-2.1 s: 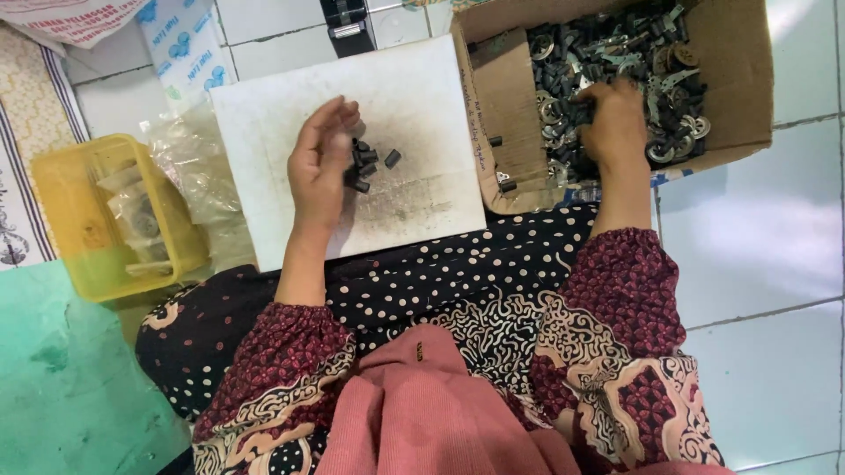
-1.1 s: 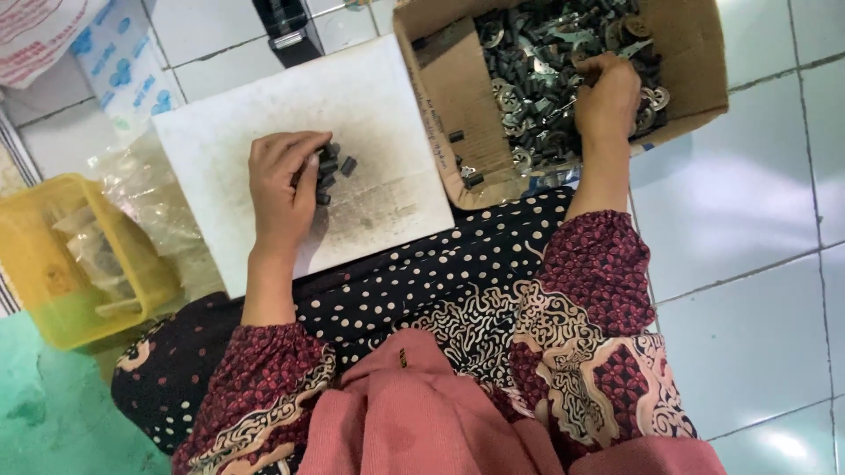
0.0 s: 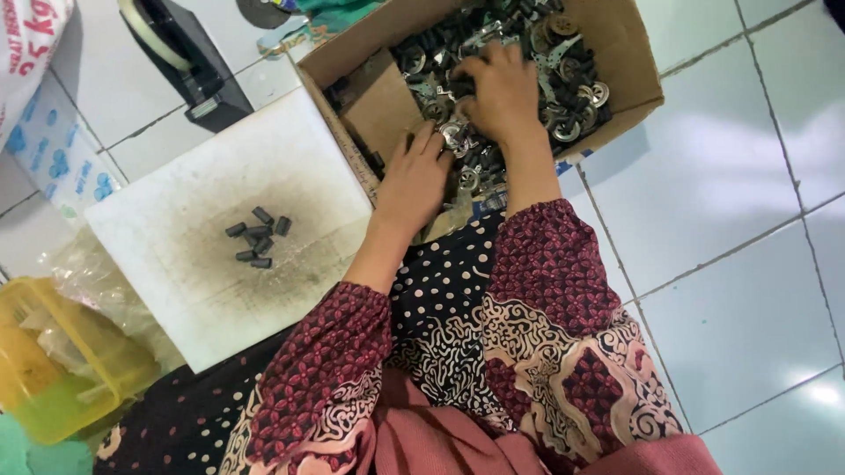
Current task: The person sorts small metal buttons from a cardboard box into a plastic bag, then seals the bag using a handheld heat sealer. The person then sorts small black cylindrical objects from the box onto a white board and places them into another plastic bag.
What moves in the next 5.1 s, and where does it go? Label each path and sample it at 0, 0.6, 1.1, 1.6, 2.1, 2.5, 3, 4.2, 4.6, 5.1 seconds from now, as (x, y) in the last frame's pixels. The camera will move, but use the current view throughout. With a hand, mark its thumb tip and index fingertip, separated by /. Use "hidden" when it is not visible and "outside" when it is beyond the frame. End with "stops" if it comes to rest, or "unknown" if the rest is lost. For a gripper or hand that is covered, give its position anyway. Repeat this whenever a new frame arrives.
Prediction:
left hand: (439, 169)/(445, 159) (437, 169)/(445, 156) (440, 167)/(448, 154) (436, 123)/(434, 91) (423, 118)/(420, 86) stops
right hand: (458, 109)/(457, 72) (446, 97)/(423, 45) (489, 90)/(486, 71) (505, 85)/(505, 56) (445, 74)/(443, 72) (474, 73)/(467, 66) (475, 98)/(483, 41) (442, 101)/(466, 43) (487, 101)/(471, 89) (443, 113)/(434, 74)

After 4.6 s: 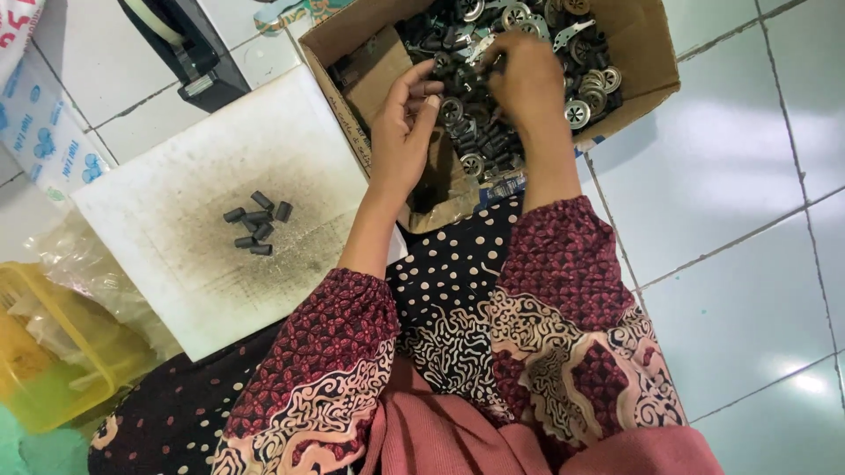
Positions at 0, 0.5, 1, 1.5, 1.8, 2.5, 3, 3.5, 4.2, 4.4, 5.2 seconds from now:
right hand: (497, 85)/(480, 72) (450, 97)/(442, 56) (505, 94)/(509, 84) (527, 39)/(529, 34) (458, 111)/(455, 86) (472, 108)/(477, 67) (478, 84)/(465, 81) (461, 96)/(460, 83) (476, 88)/(460, 76) (472, 97)/(469, 78) (473, 94)/(480, 52)

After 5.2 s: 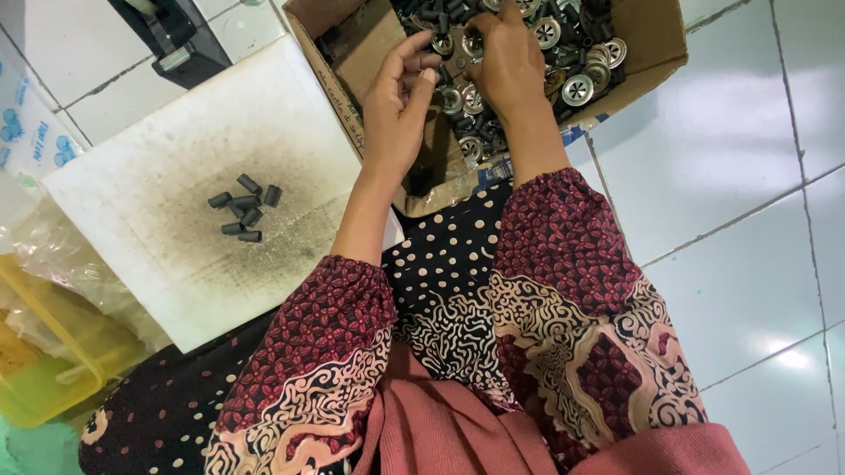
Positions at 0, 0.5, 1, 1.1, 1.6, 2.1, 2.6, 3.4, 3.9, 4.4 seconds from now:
left hand: (430, 71)/(428, 35) (430, 72)/(428, 34) (427, 73)/(425, 36) (426, 72)/(422, 35) (411, 60)/(432, 42) (414, 58)/(425, 35) stops
right hand: (466, 67)/(473, 21) (465, 64)/(468, 49) (467, 63)/(476, 70) (471, 64)/(478, 66) (441, 61)/(440, 49) (494, 84)/(491, 71) (489, 86)/(481, 96) (474, 95)/(490, 83) (476, 96)/(489, 90) (472, 94)/(459, 86)

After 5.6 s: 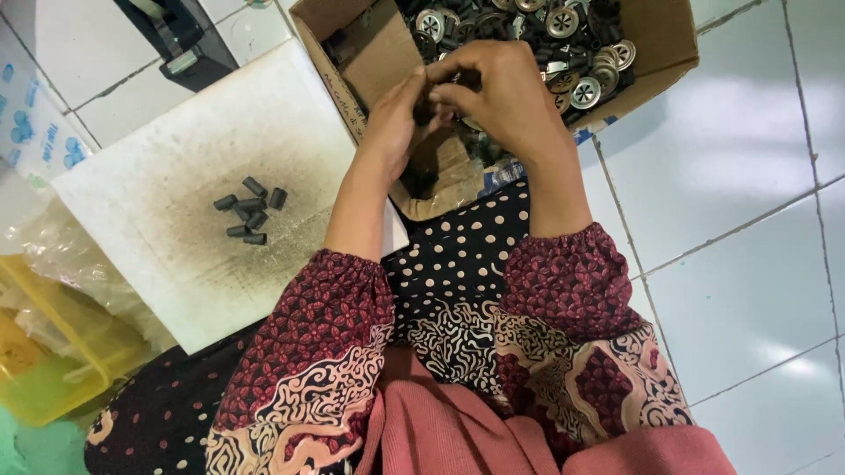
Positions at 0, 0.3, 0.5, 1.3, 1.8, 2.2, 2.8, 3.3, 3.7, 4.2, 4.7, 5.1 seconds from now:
left hand: (422, 70)/(448, 80) (423, 69)/(443, 55) (423, 70)/(440, 53) (424, 72)/(437, 54) (425, 72)/(438, 56) (422, 70)/(439, 54) (427, 64)/(441, 46) (426, 67)/(447, 51) (427, 67)/(439, 51) (423, 64)/(441, 48) (422, 62)/(453, 57) (407, 54)/(437, 53)
right hand: (427, 93)/(429, 81) (502, 109)/(485, 102) (494, 114)/(494, 98) (502, 105)/(506, 100) (469, 64)/(467, 61) (479, 56)/(488, 16) (516, 30)/(511, 9) (483, 65)/(486, 35) (479, 114)/(468, 98) (504, 36)/(496, 13) (474, 45)/(467, 38) (438, 91)/(447, 75)

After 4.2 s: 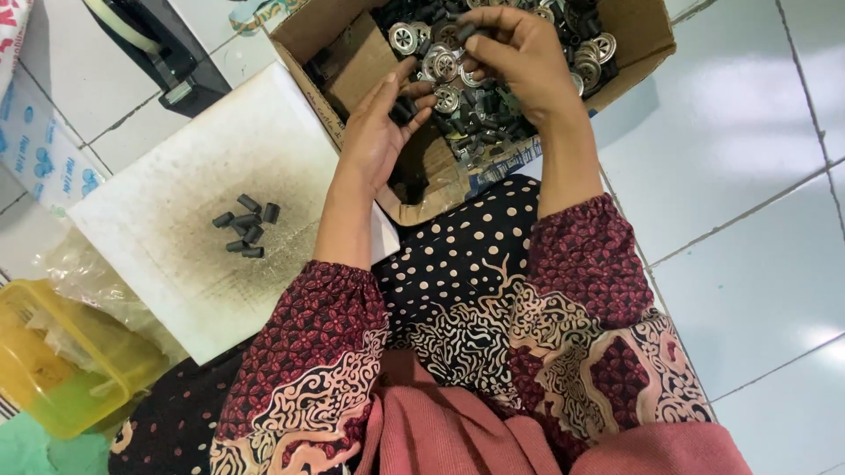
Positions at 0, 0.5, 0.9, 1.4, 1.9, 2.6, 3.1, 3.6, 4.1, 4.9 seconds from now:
small pile of black cylinders: (246, 226) (246, 226) (246, 226) (246, 226) (246, 226) (246, 226) (246, 226) (246, 226) (240, 228) (216, 244)
handful of black cylinders: (403, 108) (407, 110) (396, 105) (404, 97) (396, 105) (407, 98) (408, 93) (308, 158) (182, 270) hidden
left hand: (394, 76)/(413, 59) (392, 74)/(424, 66) (377, 68)/(409, 64) (405, 83)/(409, 54) (388, 89)/(400, 60) (403, 73)/(418, 58) (409, 78)/(414, 61) (320, 155)/(324, 134) (180, 264)/(177, 248) (247, 334)/(132, 276)
right hand: (468, 43)/(458, 22) (435, 54)/(429, 48) (408, 101)/(414, 85) (469, 41)/(467, 34) (401, 116)/(392, 83) (435, 66)/(428, 54) (420, 73)/(415, 61) (384, 112)/(377, 95) (207, 235)/(164, 209) (213, 254)/(139, 243)

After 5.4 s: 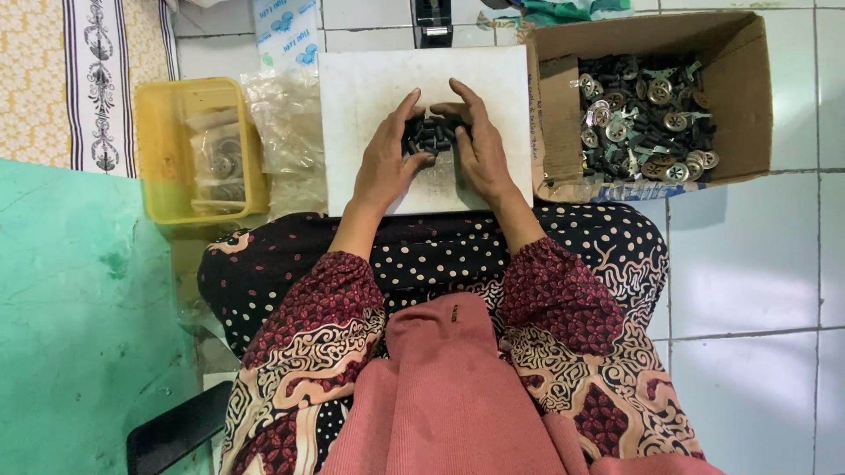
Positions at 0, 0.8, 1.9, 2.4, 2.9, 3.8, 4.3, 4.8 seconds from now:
left hand: (432, 155)/(415, 94) (420, 152)/(418, 119) (392, 140)/(370, 100) (418, 149)/(403, 110) (596, 164)/(608, 131) (607, 181)/(595, 164) stops
right hand: (460, 128)/(455, 82) (462, 123)/(455, 94) (470, 132)/(460, 111) (480, 131)/(471, 110) (617, 90)/(620, 66) (619, 154)/(630, 133) (614, 153)/(627, 145) (634, 126)/(639, 121)

